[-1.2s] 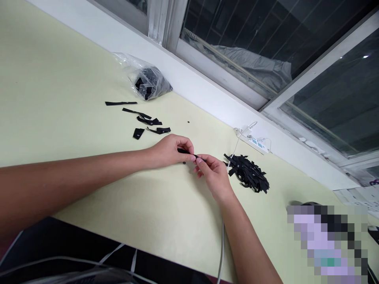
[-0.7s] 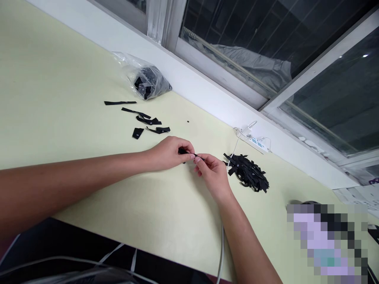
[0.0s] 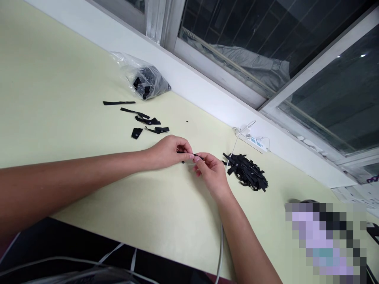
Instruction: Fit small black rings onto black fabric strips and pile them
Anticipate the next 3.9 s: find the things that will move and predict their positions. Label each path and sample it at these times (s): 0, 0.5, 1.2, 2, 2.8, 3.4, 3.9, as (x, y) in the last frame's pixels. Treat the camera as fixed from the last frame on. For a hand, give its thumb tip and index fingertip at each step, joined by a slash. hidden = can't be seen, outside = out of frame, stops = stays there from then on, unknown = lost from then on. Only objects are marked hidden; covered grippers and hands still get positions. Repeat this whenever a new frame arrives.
black fabric strip: (191, 154) (191, 153) (187, 146) (182, 136) (188, 144) (191, 157) (189, 157)
small black ring: (183, 162) (183, 162) (183, 162) (183, 162) (203, 158) hidden hidden
left hand: (195, 157)/(191, 157) (192, 156)/(191, 157) (189, 148)/(189, 149) (185, 138)/(185, 138) (191, 147)/(190, 145) (194, 160)/(193, 157) (192, 161)/(190, 159)
right hand: (195, 157)/(193, 158) (195, 156)/(193, 159) (190, 159)/(191, 153) (185, 165)/(182, 163) (202, 157)/(205, 156) (193, 159)/(200, 156) (193, 161)/(198, 158)

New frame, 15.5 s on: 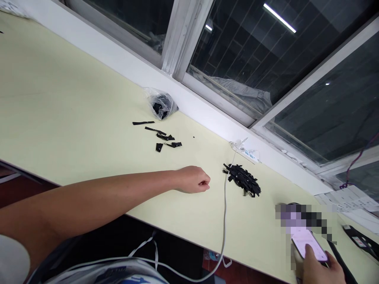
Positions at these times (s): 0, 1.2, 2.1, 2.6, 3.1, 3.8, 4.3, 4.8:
black fabric strip: (172, 145) (172, 145) (172, 145) (172, 145) (172, 145) (179, 147) (193, 151) (196, 160)
smartphone: (305, 238) (304, 238) (305, 238) (305, 239) (296, 229) (307, 238) stops
left hand: (207, 187)/(198, 188) (207, 188)/(198, 188) (208, 188)/(198, 187) (207, 188)/(198, 187) (208, 187)/(199, 187) (175, 147)/(177, 149) (193, 150)/(193, 153) (199, 161)/(198, 163)
right hand: (304, 243)/(321, 251) (317, 252)/(327, 255) unknown

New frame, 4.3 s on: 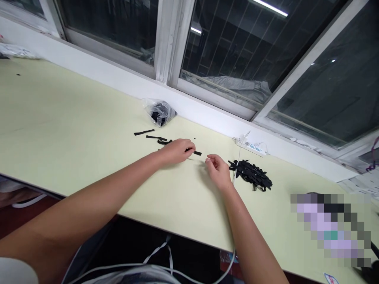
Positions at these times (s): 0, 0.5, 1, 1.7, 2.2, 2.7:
black fabric strip: (193, 151) (197, 160) (202, 157) (202, 161) (200, 158) (203, 161)
left hand: (193, 150)/(194, 154) (202, 161)/(201, 163) (199, 165)/(206, 166) (197, 162)/(199, 168) (196, 158)/(201, 156) (202, 155)/(204, 158)
right hand: (207, 160)/(206, 158) (202, 162)/(200, 163) (201, 162)/(198, 162) (200, 162)/(197, 163) (206, 159)/(205, 162) (205, 160)/(204, 161)

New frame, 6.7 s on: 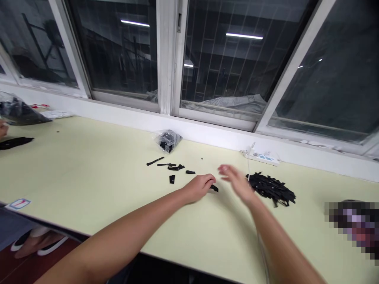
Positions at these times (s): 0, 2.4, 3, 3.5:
black fabric strip: (213, 188) (215, 190) (213, 190) (215, 178)
smartphone: (357, 226) hidden (338, 226) (338, 226)
left hand: (213, 181)/(216, 185) (211, 182)/(213, 187) (211, 182)/(213, 186) (204, 172)/(209, 173)

